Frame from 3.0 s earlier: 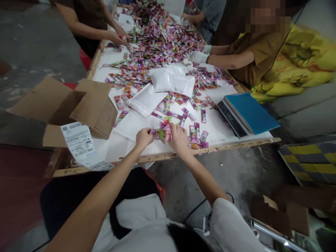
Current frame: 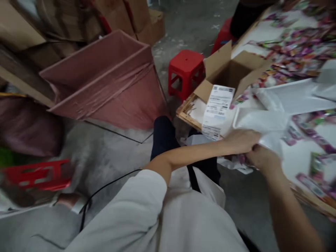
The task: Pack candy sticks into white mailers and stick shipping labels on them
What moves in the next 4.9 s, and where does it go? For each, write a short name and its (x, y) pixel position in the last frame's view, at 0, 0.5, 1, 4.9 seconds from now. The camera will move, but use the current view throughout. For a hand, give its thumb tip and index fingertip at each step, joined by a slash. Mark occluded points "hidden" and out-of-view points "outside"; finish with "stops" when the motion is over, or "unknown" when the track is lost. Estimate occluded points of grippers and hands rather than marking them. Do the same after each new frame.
white bubble mailer: (260, 126) (253, 126) (252, 125) (245, 129)
left hand: (251, 142)/(257, 144) (244, 155)/(235, 150) (254, 152)/(239, 149) (242, 159)/(225, 161)

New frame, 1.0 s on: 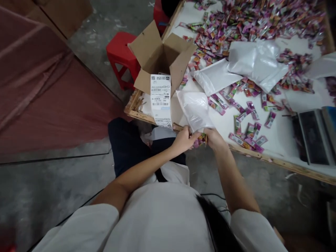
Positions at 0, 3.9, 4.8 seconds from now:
white bubble mailer: (195, 110) (191, 114) (203, 109)
left hand: (201, 132)/(192, 133) (194, 142)/(184, 147) (187, 141)/(178, 146)

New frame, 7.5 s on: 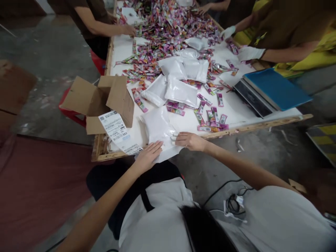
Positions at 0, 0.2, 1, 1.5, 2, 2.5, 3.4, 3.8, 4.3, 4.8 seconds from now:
white bubble mailer: (160, 130) (162, 125) (164, 121) (160, 121) (167, 116) (161, 109) (151, 122) stops
white bubble mailer: (182, 92) (182, 92) (182, 92) (179, 91) (210, 122) (201, 100) (186, 121) stops
white bubble mailer: (156, 91) (156, 91) (156, 91) (156, 91) (156, 91) (156, 91) (151, 98) (149, 101) stops
white bubble mailer: (173, 68) (173, 68) (173, 68) (173, 68) (173, 68) (173, 68) (173, 68) (173, 68) (168, 68) (181, 102)
left hand: (161, 160)/(164, 151) (156, 144)/(157, 145) (159, 130)/(157, 130) (159, 133)/(157, 132) (173, 127)/(172, 128) (175, 121)/(172, 124) (165, 140)/(165, 144) (163, 128)/(161, 125) (167, 121)/(162, 114) (167, 121)/(163, 116)
right hand: (182, 144)/(174, 145) (180, 136)/(177, 138) (174, 123)/(174, 123) (183, 99)/(180, 93) (214, 128)/(207, 125) (206, 107)/(200, 105) unknown

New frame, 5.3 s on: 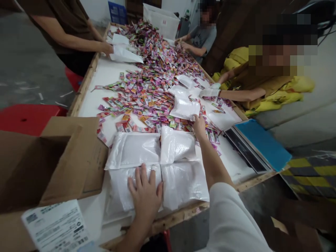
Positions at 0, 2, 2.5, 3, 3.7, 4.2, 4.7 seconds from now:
white bubble mailer: (185, 108) (202, 163) (202, 163) (211, 169) (229, 182) stops
white bubble mailer: (180, 92) (189, 86) (210, 141) (210, 146) stops
strip of shipping labels: (58, 228) (58, 228) (58, 228) (58, 228) (58, 228) (73, 246) outside
right hand: (196, 122)/(193, 115) (199, 90)/(199, 92) (198, 161)/(199, 160) unknown

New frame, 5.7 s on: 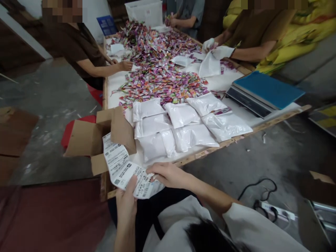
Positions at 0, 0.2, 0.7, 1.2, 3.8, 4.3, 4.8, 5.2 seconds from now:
white bubble mailer: (194, 137) (194, 137) (194, 137) (194, 137) (194, 137) (194, 137) (194, 137) (189, 147)
strip of shipping labels: (126, 170) (126, 166) (132, 165) (127, 168) (133, 164) (129, 162) (126, 160) (128, 162)
printed shipping label: hidden hidden hidden (146, 175) (225, 125) stops
printed shipping label: hidden hidden hidden hidden (152, 180) (261, 104) (194, 138) (198, 144)
left hand: (136, 174)/(132, 169) (138, 173)/(133, 168) (146, 168)/(140, 164) (136, 168)/(134, 167) (149, 168)/(144, 165) unknown
right hand: (155, 177)/(145, 178) (154, 174)/(147, 177) (158, 167)/(151, 163) (160, 175)/(153, 162) (169, 179)/(163, 186) (251, 98)/(245, 91) (186, 130)/(188, 129) (188, 138)/(188, 136)

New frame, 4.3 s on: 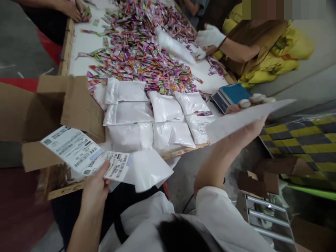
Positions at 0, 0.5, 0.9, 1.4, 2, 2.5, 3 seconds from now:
white bubble mailer: (173, 136) (173, 136) (166, 145) (171, 144) (164, 147) stops
strip of shipping labels: (84, 158) (81, 155) (85, 157) (85, 161) (96, 168) (87, 167) (82, 177)
printed shipping label: (247, 118) (173, 137) (176, 144) (166, 145) (163, 147) stops
printed shipping label: hidden (115, 172) (118, 175) (113, 180) (118, 189) (116, 195) (184, 132)
printed shipping label: hidden hidden hidden hidden (82, 155) (88, 167) (76, 175)
right hand: (241, 109)/(237, 101) (166, 127)/(169, 126) (167, 136)/(168, 134) (162, 136)/(169, 121) (122, 168)/(121, 146) (122, 178)/(116, 183) (162, 124)/(158, 119)

